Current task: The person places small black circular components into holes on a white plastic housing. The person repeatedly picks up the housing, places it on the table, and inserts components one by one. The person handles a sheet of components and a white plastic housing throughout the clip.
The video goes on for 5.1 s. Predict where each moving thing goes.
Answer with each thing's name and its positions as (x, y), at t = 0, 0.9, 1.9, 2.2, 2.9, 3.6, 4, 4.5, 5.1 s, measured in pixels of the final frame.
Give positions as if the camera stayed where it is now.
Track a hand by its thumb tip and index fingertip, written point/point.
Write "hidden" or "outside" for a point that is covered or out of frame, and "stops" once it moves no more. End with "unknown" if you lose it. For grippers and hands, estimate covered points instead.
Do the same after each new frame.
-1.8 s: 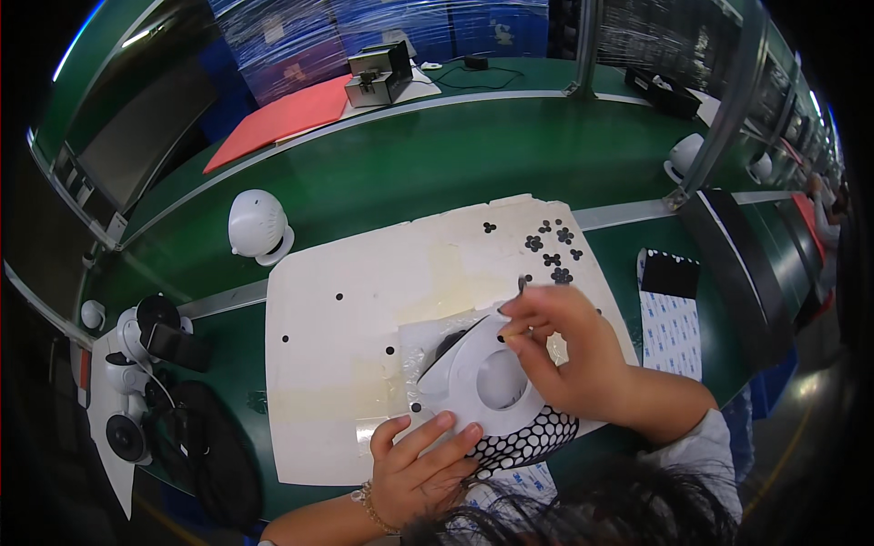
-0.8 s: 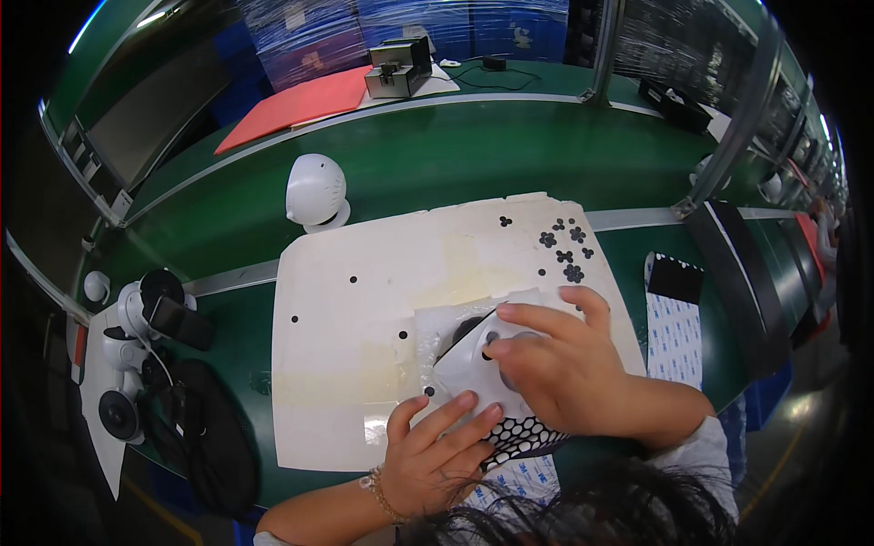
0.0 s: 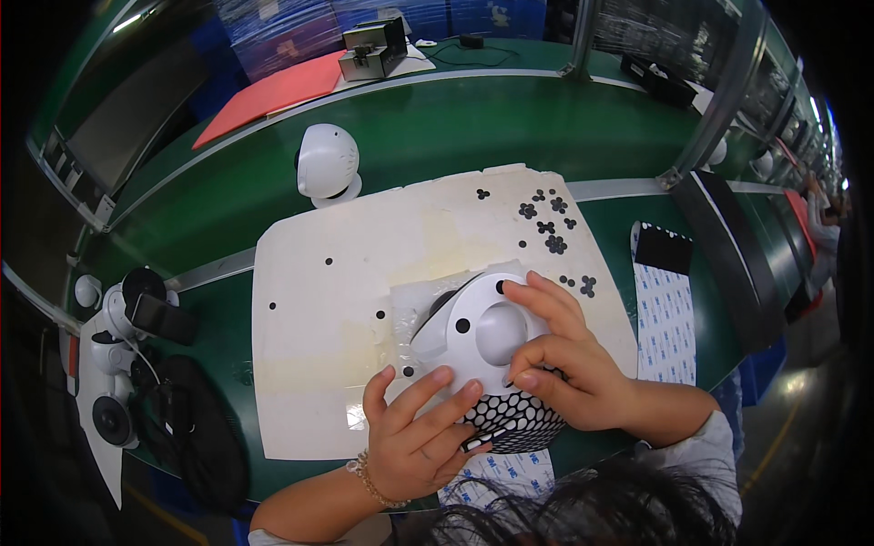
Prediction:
white plastic camera housing: (483, 333) (483, 329) (479, 332) (478, 333) (484, 332) (427, 171) (430, 127) (470, 117) (470, 117)
white plastic camera housing: (328, 164) (328, 164) (328, 164) (328, 164) (328, 164) (328, 164) (328, 164) (561, 135) (467, 344)
black honeycomb sheet of adhesive pads: (513, 419) (491, 415) (516, 401) (520, 405) (516, 408) (520, 404) (521, 413) (530, 404) (524, 422)
left hand: (479, 442)/(462, 433) (482, 442)/(445, 440) (479, 442)/(439, 444) (478, 441)/(440, 443) (477, 442)/(445, 439) (477, 452)/(459, 437) (473, 455)/(474, 428) (466, 423)/(467, 400) (462, 436)/(437, 422)
right hand: (516, 385)/(518, 377) (516, 431)/(511, 422) (522, 438)/(527, 439) (553, 346)/(551, 339) (555, 362)/(554, 340) (469, 220)/(464, 203) (441, 187)/(442, 175) (559, 139)/(567, 129) (523, 301)/(524, 254)

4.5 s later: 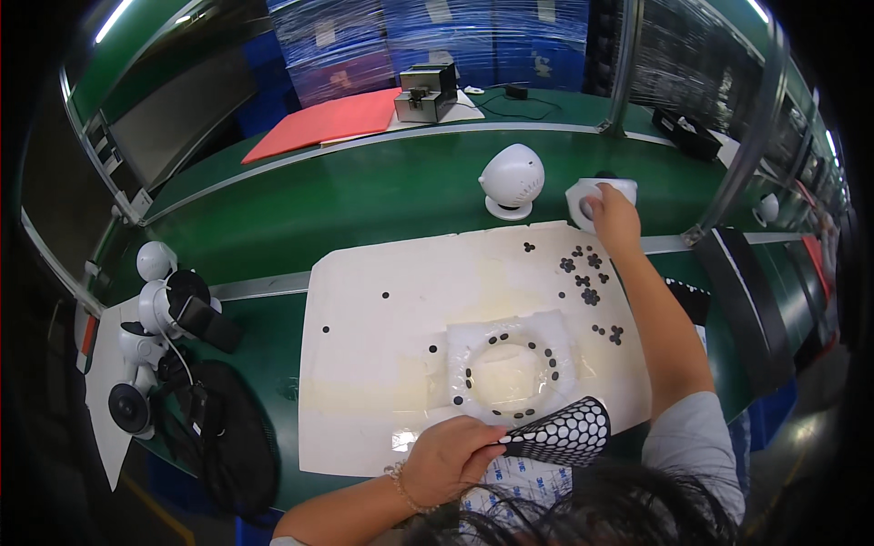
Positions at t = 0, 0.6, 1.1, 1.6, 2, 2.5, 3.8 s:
white plastic camera housing: (598, 202) (524, 373) stops
black honeycomb sheet of adhesive pads: (560, 433) (555, 447) (505, 448) (506, 449) (512, 438) (504, 449) (547, 432)
left hand: (502, 450)/(506, 429) (500, 459)/(481, 446) (500, 464)/(487, 451) (496, 463)/(485, 453) (497, 462)/(484, 454) (500, 458)/(493, 448) (499, 465)/(492, 451)
right hand: (591, 198)/(598, 188) (562, 344)/(563, 305) (529, 451)/(517, 432) (537, 453)/(523, 444) (533, 453)/(521, 439) (529, 458)/(515, 436) (573, 341)/(574, 269)

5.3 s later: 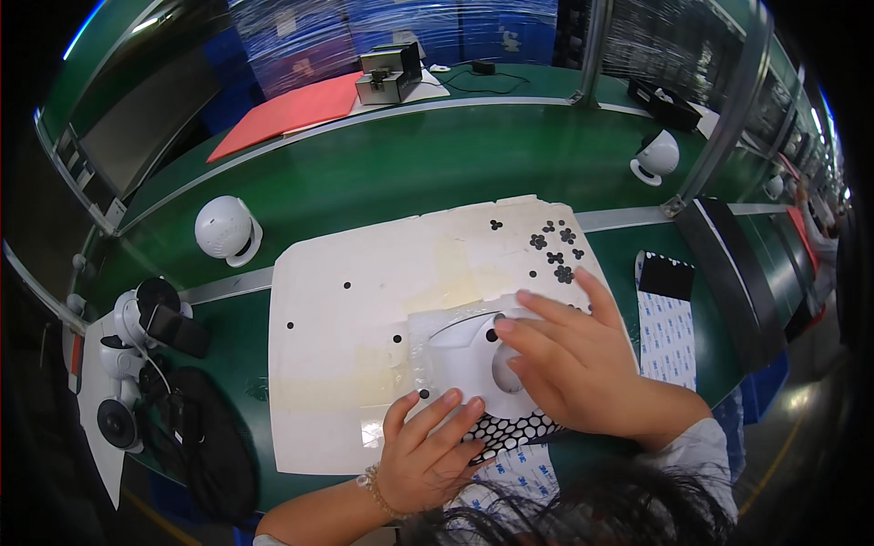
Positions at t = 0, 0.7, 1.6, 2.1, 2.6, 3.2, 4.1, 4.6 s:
white plastic camera housing: (481, 362) (476, 360) (480, 362) (505, 359) (509, 356) (507, 360) (554, 155) (554, 155)
white plastic camera housing: (228, 229) (228, 229) (228, 229) (228, 229) (228, 229) (228, 229) (228, 229) (442, 178)
black honeycomb sheet of adhesive pads: (508, 431) (508, 434) (488, 430) (521, 426) (519, 427) (521, 427) (535, 428) (530, 431)
left hand: (481, 457)/(470, 448) (493, 458)/(465, 449) (491, 454)/(455, 448) (494, 458)/(450, 456) (492, 457)/(452, 456) (490, 455)/(453, 455) (487, 470)/(489, 442) (486, 469)/(487, 455)
right hand: (522, 360)/(505, 336) (509, 408)/(508, 400) (495, 465)/(486, 454) (551, 384)/(549, 377) (548, 389)/(544, 383) (535, 388)/(517, 366) (449, 226)/(452, 220) (460, 176)/(467, 163)

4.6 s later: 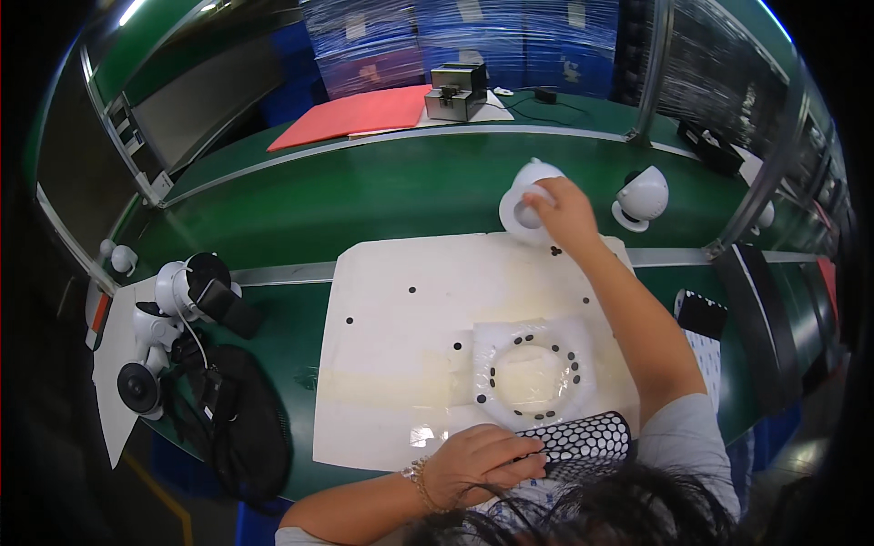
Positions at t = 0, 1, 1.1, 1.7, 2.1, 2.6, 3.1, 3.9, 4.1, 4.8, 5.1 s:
white plastic camera housing: (533, 202) (558, 368) (558, 368) (558, 368) (558, 368) (558, 368) (557, 366) (555, 371) stops
black honeycomb sheet of adhesive pads: (576, 441) (549, 439) (548, 439) (543, 442) (555, 435) (574, 422) (560, 431) (571, 435) (572, 435) (572, 435) (566, 440)
left hand: (530, 474)/(536, 459) (525, 456)/(524, 434) (522, 454)/(523, 434) (508, 452)/(520, 437) (514, 454)/(517, 440) (514, 454)/(530, 441) (521, 444)/(522, 435) (519, 448)/(519, 440) (519, 452)/(517, 443) stops
right hand: (531, 201)/(538, 190) (561, 448)/(555, 414) (561, 449)/(556, 413) (576, 462)/(570, 457) (574, 479)/(560, 482) (561, 490)/(551, 494) (568, 468)/(554, 456) (608, 359)/(618, 297) (599, 340)/(613, 258) (593, 348)/(593, 288) (586, 361)/(590, 312)

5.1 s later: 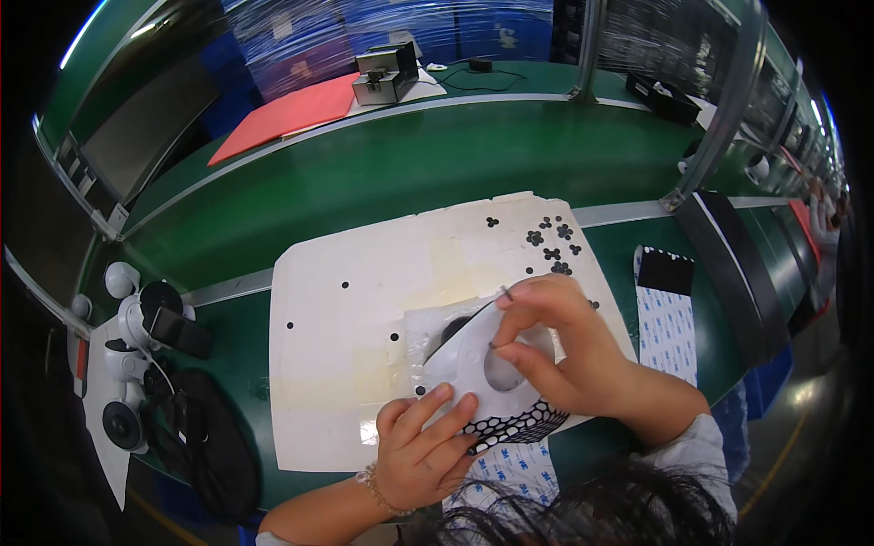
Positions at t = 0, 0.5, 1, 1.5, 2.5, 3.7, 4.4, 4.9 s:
black honeycomb sheet of adhesive pads: (516, 427) (512, 430) (512, 427) (512, 430) (497, 437) (524, 424) stops
left hand: (469, 446)/(465, 440) (471, 445)/(465, 440) (471, 445)/(466, 437) (478, 444)/(465, 440) (480, 442)/(459, 443) (479, 446)/(452, 446) stops
right hand: (515, 345)/(501, 292) (490, 356)/(470, 312) (528, 404)/(522, 393) (523, 403)/(523, 400) (504, 443)/(501, 431) (552, 372)/(551, 369) (557, 388)/(547, 369) (544, 364)/(521, 357)

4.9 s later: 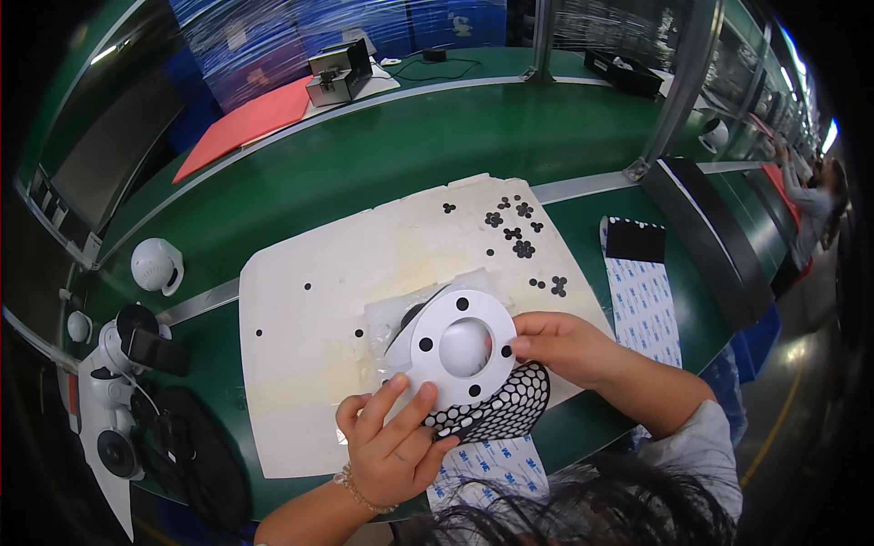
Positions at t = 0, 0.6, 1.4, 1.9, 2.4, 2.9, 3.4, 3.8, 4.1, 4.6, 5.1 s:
white plastic camera housing: (453, 345) (466, 233) (593, 119) stops
white plastic camera housing: (157, 266) (157, 266) (157, 266) (157, 266) (157, 266) (157, 266) (157, 266) (157, 266) (157, 266) (301, 181) (386, 387)
black honeycomb sheet of adhesive pads: (498, 408) (496, 405) (502, 403) (469, 434) (501, 443) (465, 391) (469, 409) (490, 403) (519, 405) (507, 418) (499, 420)
left hand: (449, 437)/(421, 439) (460, 445)/(437, 436) (457, 420)/(449, 393) (395, 434)/(384, 411) (440, 455)/(417, 433) (442, 398)/(438, 389) (445, 420)/(441, 406) (445, 416)/(438, 410) (468, 440)/(482, 421) (469, 432)/(470, 416) (456, 440)/(443, 435)
right hand: (511, 345)/(487, 341) (534, 218)/(511, 218) (486, 201)/(482, 186) (509, 444)/(457, 367) (528, 455)/(486, 396) (474, 395)/(454, 379) (472, 411)/(464, 393) (467, 362)/(447, 339) (319, 266)/(321, 262) (327, 199)/(332, 185) (482, 294)/(472, 291)

